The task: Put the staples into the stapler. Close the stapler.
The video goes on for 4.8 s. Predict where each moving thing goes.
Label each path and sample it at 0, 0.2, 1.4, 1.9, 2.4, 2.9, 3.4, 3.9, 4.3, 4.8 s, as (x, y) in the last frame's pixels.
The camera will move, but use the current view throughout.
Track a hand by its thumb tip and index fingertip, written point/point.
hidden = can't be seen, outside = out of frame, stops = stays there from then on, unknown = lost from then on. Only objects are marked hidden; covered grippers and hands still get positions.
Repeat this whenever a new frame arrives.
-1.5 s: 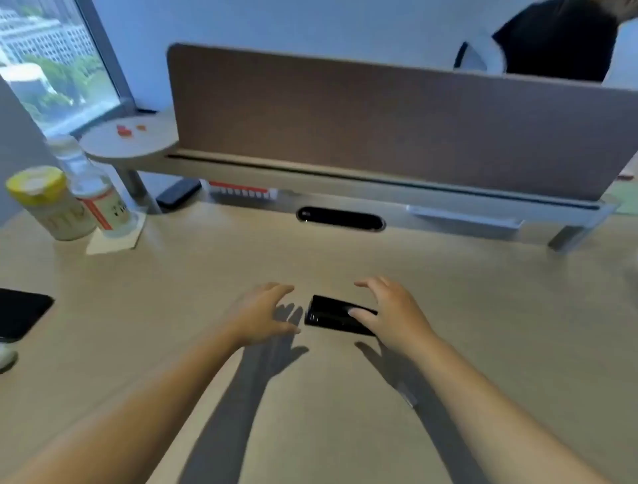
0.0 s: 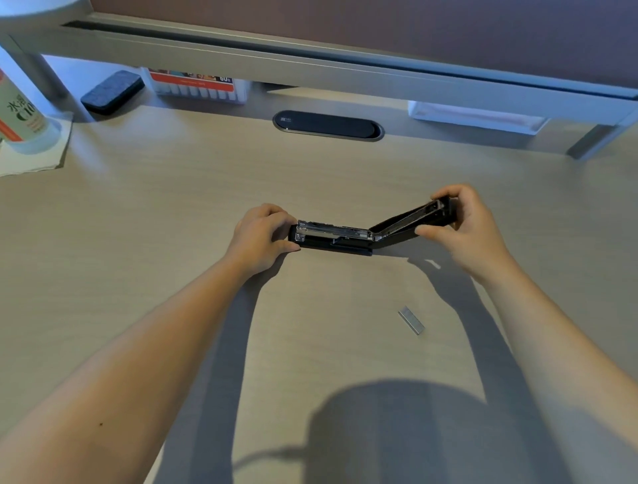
black stapler: (354, 239) (354, 239) (358, 282) (337, 309) (331, 318) (330, 320) (329, 313) (346, 311) (344, 316) (333, 308)
silver strip of staples: (411, 320) (411, 320) (385, 315) (320, 289) (318, 298) (317, 302) (305, 300) hidden hidden hidden
left hand: (298, 246)/(295, 223) (296, 245)/(294, 222) (314, 281)/(305, 265) (305, 306)/(299, 280) (303, 317)/(300, 286) (304, 318)/(300, 288) (306, 313)/(302, 286) (300, 308)/(293, 283) (299, 305)/(293, 282) (308, 300)/(304, 276)
right hand: (412, 229)/(425, 200) (425, 238)/(433, 214) (390, 319)/(388, 305) (324, 291)/(322, 277) (321, 302)/(319, 284) (325, 309)/(327, 299) (315, 315)/(306, 290) (397, 319)/(415, 296) (412, 296)/(448, 276) (326, 294)/(325, 256)

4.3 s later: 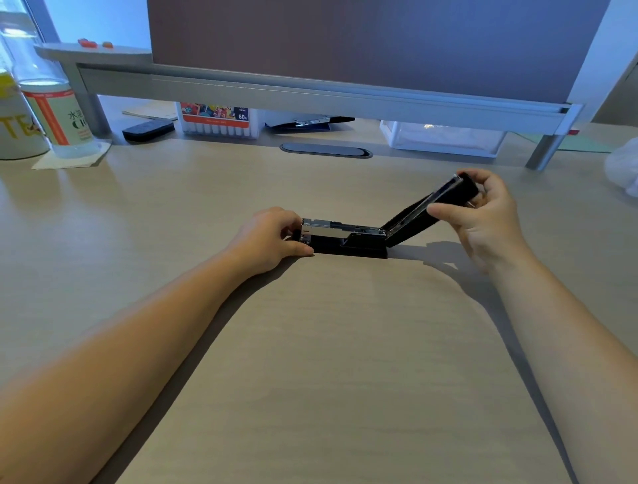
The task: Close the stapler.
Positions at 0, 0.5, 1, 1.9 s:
black stapler: (361, 239) (350, 232) stops
left hand: (314, 246)/(306, 232) (323, 244)/(317, 228) (325, 188)/(332, 222) (313, 242)/(308, 228)
right hand: (422, 210)/(451, 175) (342, 213)/(339, 177) (369, 234)/(367, 213) (370, 244)/(368, 207)

